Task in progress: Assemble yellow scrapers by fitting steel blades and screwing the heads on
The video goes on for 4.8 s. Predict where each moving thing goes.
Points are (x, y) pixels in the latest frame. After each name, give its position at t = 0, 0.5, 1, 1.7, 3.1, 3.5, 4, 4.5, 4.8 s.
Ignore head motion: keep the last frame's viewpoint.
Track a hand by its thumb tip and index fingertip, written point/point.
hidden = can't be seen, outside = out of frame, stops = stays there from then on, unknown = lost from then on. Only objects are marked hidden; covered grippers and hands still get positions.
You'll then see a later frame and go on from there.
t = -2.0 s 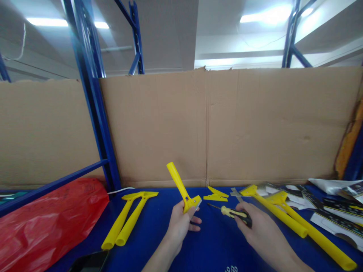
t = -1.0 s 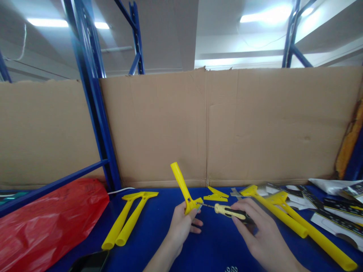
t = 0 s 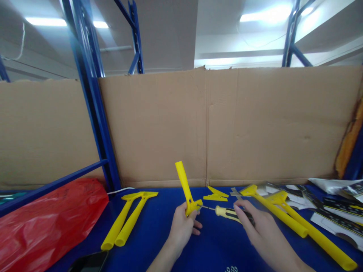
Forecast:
right hand: (235, 207)/(232, 208) (235, 212)/(233, 201) (237, 211)/(235, 199) (236, 206)/(234, 202) (239, 214)/(234, 193) (237, 210)/(235, 192) (236, 207)/(232, 197) (236, 209)/(231, 198) (236, 215)/(232, 194)

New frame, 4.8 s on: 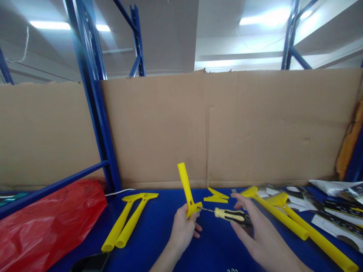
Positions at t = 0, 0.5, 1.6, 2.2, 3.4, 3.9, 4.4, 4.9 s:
right hand: (236, 217)/(232, 195) (233, 215)/(228, 206) (235, 208)/(236, 210) (236, 209)/(237, 196) (236, 208)/(232, 207) (236, 208)/(231, 201) (236, 215)/(230, 205) (235, 219)/(229, 201)

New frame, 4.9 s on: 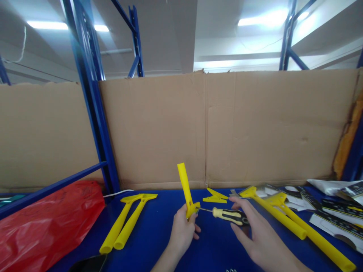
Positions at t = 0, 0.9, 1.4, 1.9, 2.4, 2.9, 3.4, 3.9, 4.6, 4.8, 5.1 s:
yellow and black screwdriver: (224, 214) (223, 219) (223, 220) (223, 220) (222, 221) (222, 222) (222, 220) (222, 216) stops
right hand: (235, 219)/(228, 201) (228, 220)/(225, 214) (228, 222)/(224, 221) (227, 221)/(222, 220) (227, 223)/(222, 222) (227, 224)/(222, 222) (227, 222)/(221, 216) (232, 221)/(226, 210) (237, 203)/(231, 210) (231, 214)/(230, 205) (232, 210)/(232, 217)

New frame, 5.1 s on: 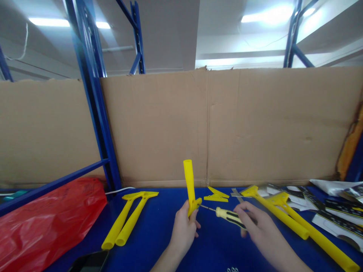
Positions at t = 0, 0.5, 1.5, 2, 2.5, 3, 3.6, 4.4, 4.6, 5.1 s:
yellow scraper with fitted blade: (191, 187) (191, 186) (175, 184) (196, 183) (193, 184) (237, 201) (237, 211) (248, 207) (248, 208) (247, 216)
yellow and black screwdriver: (226, 215) (226, 215) (222, 214) (222, 224) (222, 222) (225, 224) stops
left hand: (195, 209)/(198, 206) (195, 207)/(197, 205) (190, 196)/(188, 195) (203, 202)/(198, 205) (201, 201)/(200, 203) (219, 219)/(220, 220) (203, 196)/(207, 209) (200, 209)/(202, 210) (200, 213)/(203, 210) (197, 211)/(200, 208)
right hand: (234, 209)/(234, 216) (231, 217)/(228, 212) (227, 218)/(224, 214) (230, 226)/(223, 218) (228, 222)/(221, 206) (248, 203)/(240, 192) (237, 208)/(232, 205) (251, 208)/(250, 204) (253, 211)/(252, 207) (250, 216)/(245, 209)

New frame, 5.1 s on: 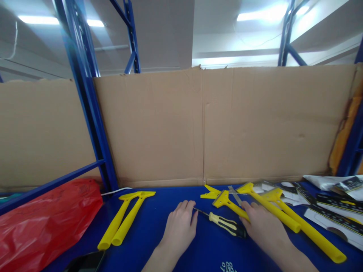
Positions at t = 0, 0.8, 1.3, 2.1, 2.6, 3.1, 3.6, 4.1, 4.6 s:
yellow scraper handle: (130, 218) (130, 218) (130, 218) (123, 228) (122, 226) (131, 216) (159, 199) (182, 205) (189, 216)
left hand: (194, 209)/(196, 206) (196, 204)/(196, 195) (179, 200)/(178, 193) (149, 207)/(149, 202) (146, 204)/(144, 200) (138, 212)/(140, 203) (157, 202)/(160, 194) (186, 201)/(187, 200) (202, 207)/(191, 207)
right hand: (245, 213)/(241, 206) (242, 206)/(237, 202) (241, 208)/(237, 205) (240, 209)/(237, 206) (232, 205)/(231, 200) (236, 204)/(235, 201) (247, 200)/(243, 199) (245, 203)/(244, 202) (251, 205)/(246, 206)

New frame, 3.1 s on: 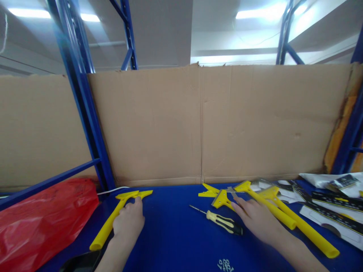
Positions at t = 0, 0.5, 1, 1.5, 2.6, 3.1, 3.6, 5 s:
yellow scraper handle: (128, 215) (156, 198) (179, 203) (186, 215) (193, 223) (198, 237) (199, 242) (201, 248)
steel scraper blade: (234, 194) (234, 194) (237, 199) (236, 199) (223, 186) (217, 188) (211, 196) (200, 212)
left hand: (135, 211)/(137, 203) (154, 201)/(157, 193) (183, 200)/(184, 199) (199, 206)/(189, 206) (202, 211)/(196, 212) (207, 211)/(204, 219) (209, 219)/(207, 216) (208, 213)/(210, 226)
right hand: (234, 202)/(232, 199) (244, 199)/(241, 197) (243, 201)/(241, 200) (248, 203)/(243, 204) (236, 190)/(236, 195) (232, 195)/(231, 198) (226, 201)/(221, 205) (209, 218)/(209, 228)

